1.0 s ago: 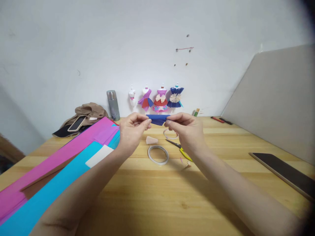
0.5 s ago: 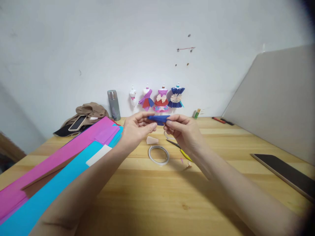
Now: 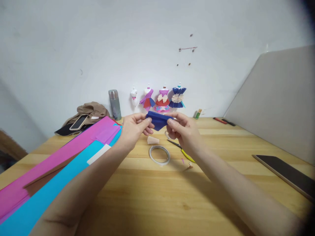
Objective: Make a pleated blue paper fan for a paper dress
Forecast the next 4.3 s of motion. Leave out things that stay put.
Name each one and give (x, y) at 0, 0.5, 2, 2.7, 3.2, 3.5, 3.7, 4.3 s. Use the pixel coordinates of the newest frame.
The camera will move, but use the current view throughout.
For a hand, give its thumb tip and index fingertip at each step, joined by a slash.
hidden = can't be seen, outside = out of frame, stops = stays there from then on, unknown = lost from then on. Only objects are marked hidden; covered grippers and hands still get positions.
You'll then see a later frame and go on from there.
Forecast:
blue paper sheet: (159, 121) (159, 130) (161, 131) (160, 128) (160, 128) (159, 127) (159, 125) (161, 114)
left hand: (153, 119)/(152, 122) (155, 115)/(145, 128) (153, 121)/(152, 123) (148, 122)/(148, 121) (146, 121)/(140, 124) (145, 121)/(139, 124) (146, 120)/(141, 124) (147, 111)/(144, 115)
right hand: (165, 120)/(166, 118) (166, 120)/(172, 127) (170, 114)/(175, 122) (168, 119)/(170, 118) (173, 118)/(175, 120) (173, 118)/(178, 122) (173, 118)/(179, 123) (174, 114)/(178, 117)

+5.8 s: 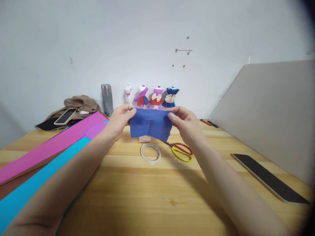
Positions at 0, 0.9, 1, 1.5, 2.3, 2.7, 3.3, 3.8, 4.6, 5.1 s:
blue paper sheet: (151, 123) (153, 144) (153, 142) (162, 128) (154, 118) (156, 117) (157, 131) (150, 148) (158, 132) (155, 136)
left hand: (141, 110)/(134, 115) (152, 126)/(148, 127) (153, 121)/(150, 123) (157, 129)/(160, 128) (149, 117)/(146, 114) (147, 116)/(147, 112) (136, 115)/(141, 120) (160, 134)/(153, 136) (157, 123)/(153, 124) (151, 121)/(149, 125)
right hand: (166, 115)/(168, 115) (155, 145)/(156, 141) (155, 138)/(158, 137) (165, 117)/(167, 118) (167, 116)/(169, 118) (168, 117)/(169, 114) (174, 113)/(170, 119) (156, 132)/(154, 125) (161, 122)/(166, 122) (158, 128)/(163, 127)

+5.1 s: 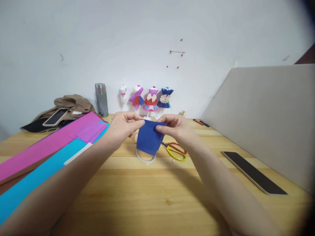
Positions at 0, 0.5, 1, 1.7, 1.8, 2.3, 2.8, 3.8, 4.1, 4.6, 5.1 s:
blue paper sheet: (150, 136) (150, 130) (148, 130) (150, 126) (152, 131) (153, 141) (147, 119) (156, 126) (155, 125) (151, 119) (149, 123)
left hand: (147, 121)/(144, 125) (145, 119)/(144, 122) (144, 118)/(143, 122) (158, 134)/(155, 125) (152, 130)/(152, 126) (150, 131)/(147, 133) (137, 112)/(134, 116) (148, 124)/(144, 117) (145, 124)/(144, 117) (138, 117)/(138, 111) (134, 117)/(135, 120)
right hand: (154, 129)/(158, 127) (159, 119)/(160, 119) (157, 118)/(160, 120) (153, 126)/(156, 130) (156, 123)/(160, 128) (160, 117)/(159, 123) (159, 116)/(165, 102) (167, 110)/(169, 110) (167, 111)/(168, 110) (164, 116)/(165, 111) (166, 115)/(164, 117)

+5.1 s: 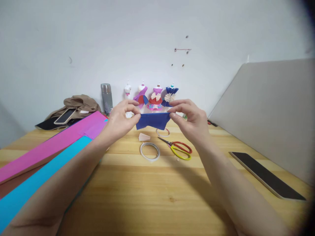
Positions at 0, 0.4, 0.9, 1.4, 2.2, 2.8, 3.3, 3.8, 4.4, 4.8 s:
blue paper sheet: (153, 121) (150, 143) (152, 138) (154, 131) (153, 137) (150, 140) (151, 126) (154, 125) (153, 120) (154, 117)
left hand: (138, 115)/(139, 118) (156, 132)/(158, 126) (158, 127)/(155, 130) (158, 117)/(147, 129) (154, 124)/(152, 128) (155, 125)/(146, 132) (150, 115)/(145, 126) (148, 116)/(147, 121) (149, 115)/(149, 119) (148, 116)/(150, 117)
right hand: (170, 113)/(168, 115) (157, 132)/(158, 130) (157, 126)/(156, 126) (160, 121)/(165, 124) (157, 125)/(164, 128) (155, 128)/(159, 129) (158, 120)/(160, 120) (160, 119)/(163, 121) (160, 118)/(164, 114) (159, 119)/(158, 112)

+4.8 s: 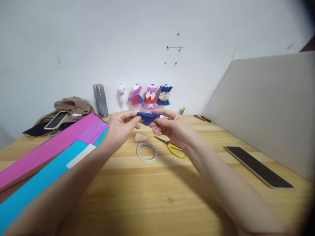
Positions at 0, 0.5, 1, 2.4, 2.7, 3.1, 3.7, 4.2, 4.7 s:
left hand: (143, 117)/(145, 118) (145, 120)/(145, 115) (146, 115)/(142, 116) (142, 115)/(139, 117) (142, 115)/(140, 116) (141, 116)/(140, 115) (138, 115)/(141, 111) (138, 117)/(141, 119) (142, 116)/(141, 117)
right hand: (154, 120)/(153, 112) (155, 117)/(159, 117) (155, 117)/(160, 117) (154, 117)/(159, 118) (155, 117)/(161, 116) (156, 117)/(159, 113) (157, 116)/(158, 113) (157, 116)/(158, 118) (157, 115)/(161, 116)

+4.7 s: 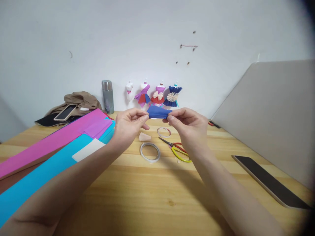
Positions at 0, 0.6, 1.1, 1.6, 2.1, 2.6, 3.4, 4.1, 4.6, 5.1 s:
blue paper sheet: (158, 113) (157, 111) (159, 113) (159, 113) (160, 115) (161, 114) (160, 118) (160, 118) (158, 123) (154, 123)
left hand: (150, 115)/(148, 116) (151, 115)/(149, 115) (151, 114)/(149, 115) (151, 114)/(149, 115) (158, 121)/(152, 113) (154, 118)/(152, 116) (163, 127)/(158, 115) (160, 124)/(157, 119) (154, 121)/(154, 123) (157, 125)/(158, 123)
right hand: (166, 116)/(169, 117) (167, 116)/(171, 118) (167, 117)/(171, 119) (168, 118)/(172, 119) (169, 115)/(174, 118) (165, 122)/(170, 107) (165, 120)/(169, 119) (164, 122)/(167, 120) (161, 123)/(162, 121) (159, 123)/(161, 122)

